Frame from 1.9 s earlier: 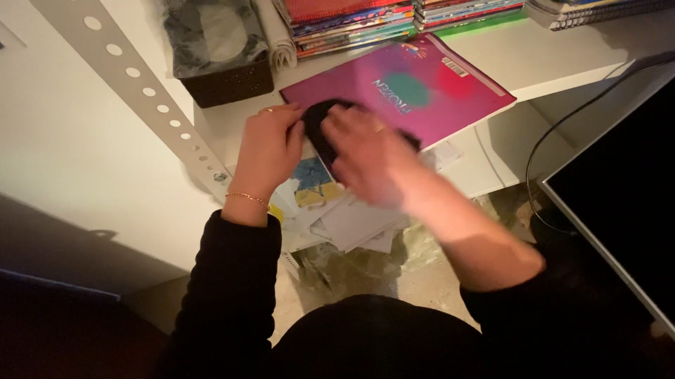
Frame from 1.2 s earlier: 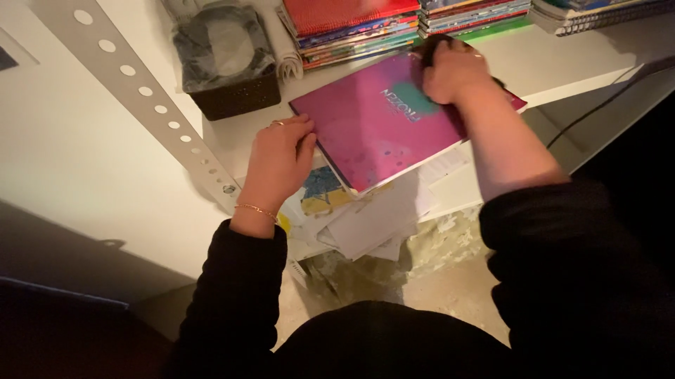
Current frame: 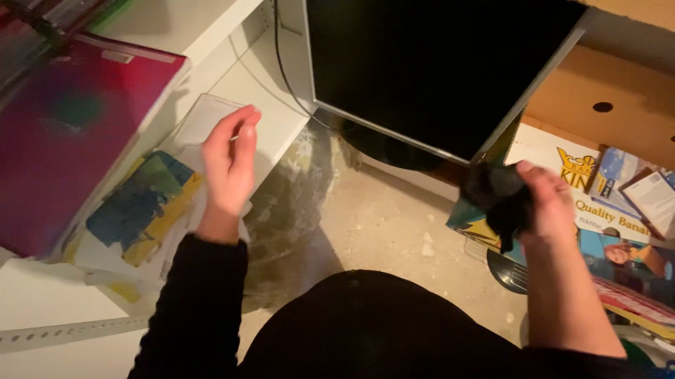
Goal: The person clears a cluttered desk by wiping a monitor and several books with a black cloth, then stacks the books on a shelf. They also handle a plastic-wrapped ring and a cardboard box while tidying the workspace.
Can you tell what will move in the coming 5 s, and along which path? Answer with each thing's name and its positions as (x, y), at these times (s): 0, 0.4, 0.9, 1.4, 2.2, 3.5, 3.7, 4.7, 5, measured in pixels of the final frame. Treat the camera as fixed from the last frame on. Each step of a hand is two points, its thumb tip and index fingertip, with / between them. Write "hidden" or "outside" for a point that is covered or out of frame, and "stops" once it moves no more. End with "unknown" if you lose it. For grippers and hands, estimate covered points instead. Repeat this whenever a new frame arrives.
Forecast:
black cloth: (500, 200) (526, 137) (517, 118) (485, 157) (578, 39) (417, 215) (427, 178) (400, 139) (384, 138)
silver-framed monitor: (432, 68) (432, 68) (428, 65) (429, 90) (424, 87) (449, 47) (420, 111) stops
left hand: (249, 129)/(252, 112) (333, 98)/(333, 103) outside outside outside (312, 3)/outside (338, 113)/(338, 103) (353, 148)/(349, 132) (354, 146)/(348, 131)
right hand: (521, 165)/(519, 171) (562, 96)/(579, 74) (555, 61)/(560, 40) (533, 126)/(533, 123) (574, 64)/(588, 51) (439, 201)/(440, 203) (437, 165)/(451, 161) (386, 148)/(391, 152) (355, 118)/(359, 121)

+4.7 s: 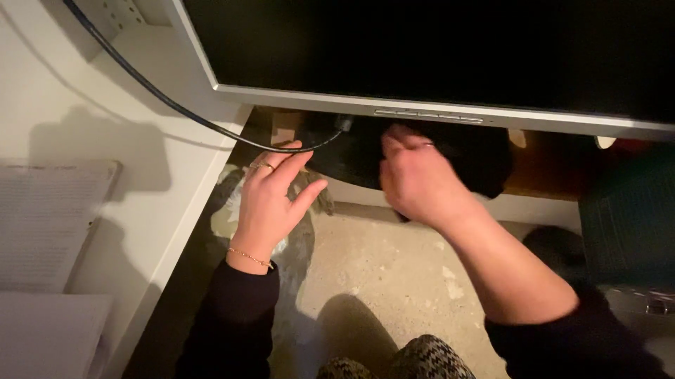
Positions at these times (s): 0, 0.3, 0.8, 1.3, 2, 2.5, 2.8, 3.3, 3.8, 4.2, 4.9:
black cloth: (406, 142) (378, 147) (328, 155) (345, 164) (388, 141) (333, 169) (339, 164) (545, 159) (212, 83) (468, 127) hidden
black monitor cable: (190, 114) (190, 114) (190, 114) (190, 114) (190, 114) (228, 147) (224, 146) (205, 131) (173, 115) (152, 103) (54, 18)
left hand: (327, 181)/(312, 153) (328, 178)/(309, 152) (319, 177)/(298, 165) (298, 198)/(282, 188) (288, 238)/(283, 228) (277, 145)/(298, 148) (272, 144)/(295, 148) (192, 107)/(192, 89) (205, 106)/(205, 85) (192, 100)/(210, 98) (248, 155)/(178, 80)
right hand: (386, 166)/(395, 170) (312, 127)/(321, 130) (309, 157)/(315, 146) (327, 160)/(345, 164) (380, 178)/(353, 152) (351, 130)/(368, 121) (347, 115)/(355, 133) (506, 183)/(531, 141) (226, 121)/(217, 72) (485, 172)/(462, 92) unknown

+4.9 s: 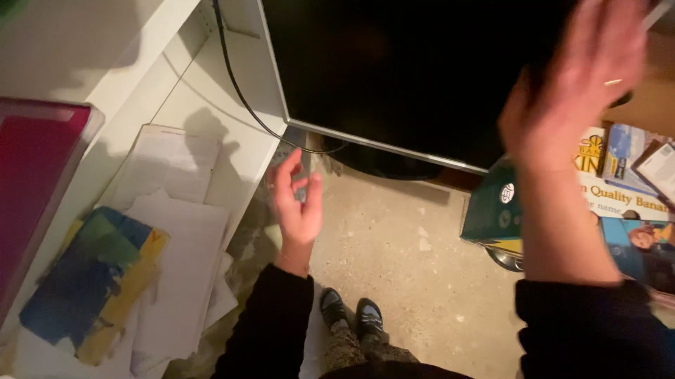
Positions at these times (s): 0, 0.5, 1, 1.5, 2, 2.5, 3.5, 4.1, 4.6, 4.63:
pink Frozen notebook: (29, 179) (29, 179) (29, 179) (29, 179) (29, 179) outside outside outside outside outside
black cloth: (548, 74) (563, 43) (334, 105) (444, 218) (392, 217) (325, 235) hidden (330, 129) (432, 170) (439, 172)
left hand: (315, 174)/(298, 151) (277, 252)/(261, 235) (282, 263)/(267, 250) (279, 266)/(261, 248) (167, 329)/(158, 312) outside outside outside outside outside
right hand: (523, 76)/(583, 3) (511, 52)/outside (328, 119)/(307, 98) (444, 217)/(436, 187) (394, 191)/(393, 193) (318, 233)/(320, 198) unknown

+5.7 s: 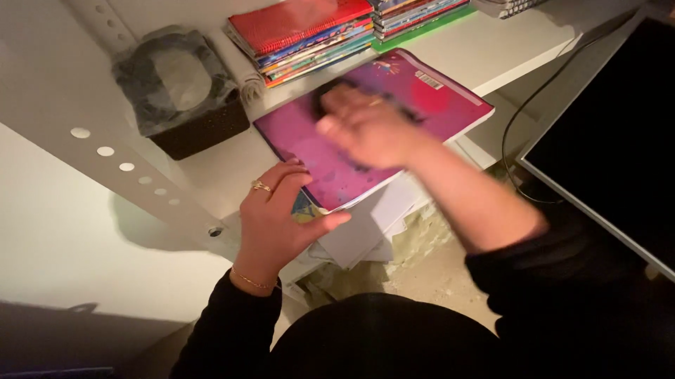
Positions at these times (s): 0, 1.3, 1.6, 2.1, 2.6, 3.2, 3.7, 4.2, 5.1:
pink Frozen notebook: (371, 126) (372, 128) (372, 126) (385, 60) (377, 108) stops
black cloth: (353, 105) (516, 82) (539, 183) (527, 214) (497, 76) (366, 107) (403, 71) (297, 119) (529, 68)
left hand: (349, 214)/(309, 183) (348, 225)/(318, 171) (311, 189)/(333, 140) (281, 27)/(275, 62) (295, 100)/(274, 86) (346, 191)/(305, 147) (342, 191)/(297, 154) (342, 190)/(298, 157) (337, 183)/(300, 153)
right hand: (325, 123)/(328, 110) (514, 83)/(510, 65) (571, 169)/(560, 168) (560, 208)/(548, 206) (510, 72)/(510, 47) (356, 136)/(349, 100) (393, 84)/(393, 54) (299, 127)/(284, 101) (513, 98)/(530, 74)

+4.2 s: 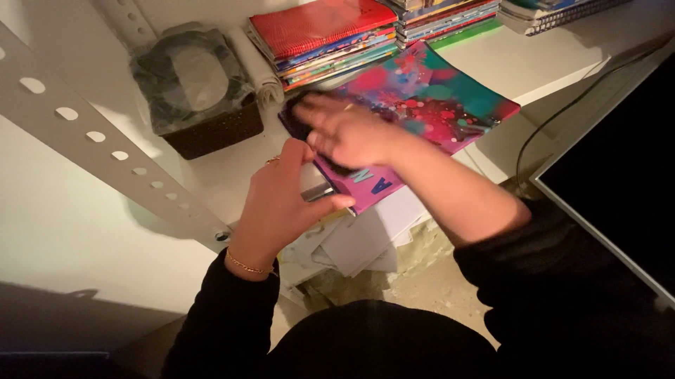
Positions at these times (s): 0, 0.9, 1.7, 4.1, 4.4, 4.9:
black cloth: (311, 124) (550, 87) hidden (465, 176) stops
left hand: (354, 202)/(310, 164) (348, 194)/(313, 160) (320, 169)/(309, 144) (305, 153)/(274, 134) (314, 160)/(280, 137) (321, 159)/(284, 136)
right hand: (314, 133)/(300, 105) (532, 117)/(551, 94) (466, 137)/(424, 158) unknown

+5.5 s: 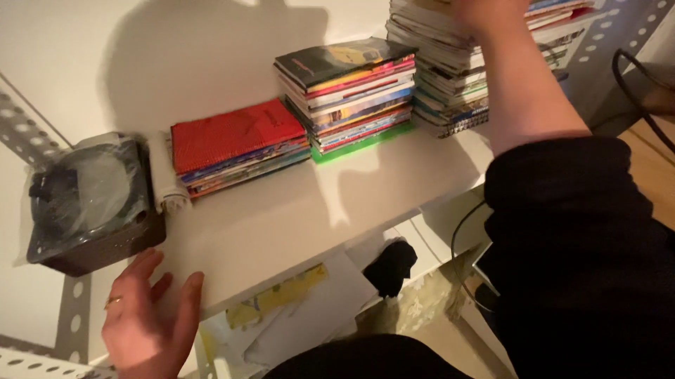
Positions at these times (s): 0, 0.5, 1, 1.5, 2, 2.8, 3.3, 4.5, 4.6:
black cloth: (390, 267) (390, 267) (391, 261) (409, 294) outside outside outside outside outside
left hand: (193, 282)/(158, 258) (189, 289)/(167, 269) (196, 286)/(178, 274) (199, 279)/(190, 266) (203, 286)/(189, 272) outside outside outside outside
right hand: (462, 4)/outside (493, 159)/(489, 188) (370, 285)/(382, 266) (410, 288)/(430, 293) outside/(500, 330) unknown

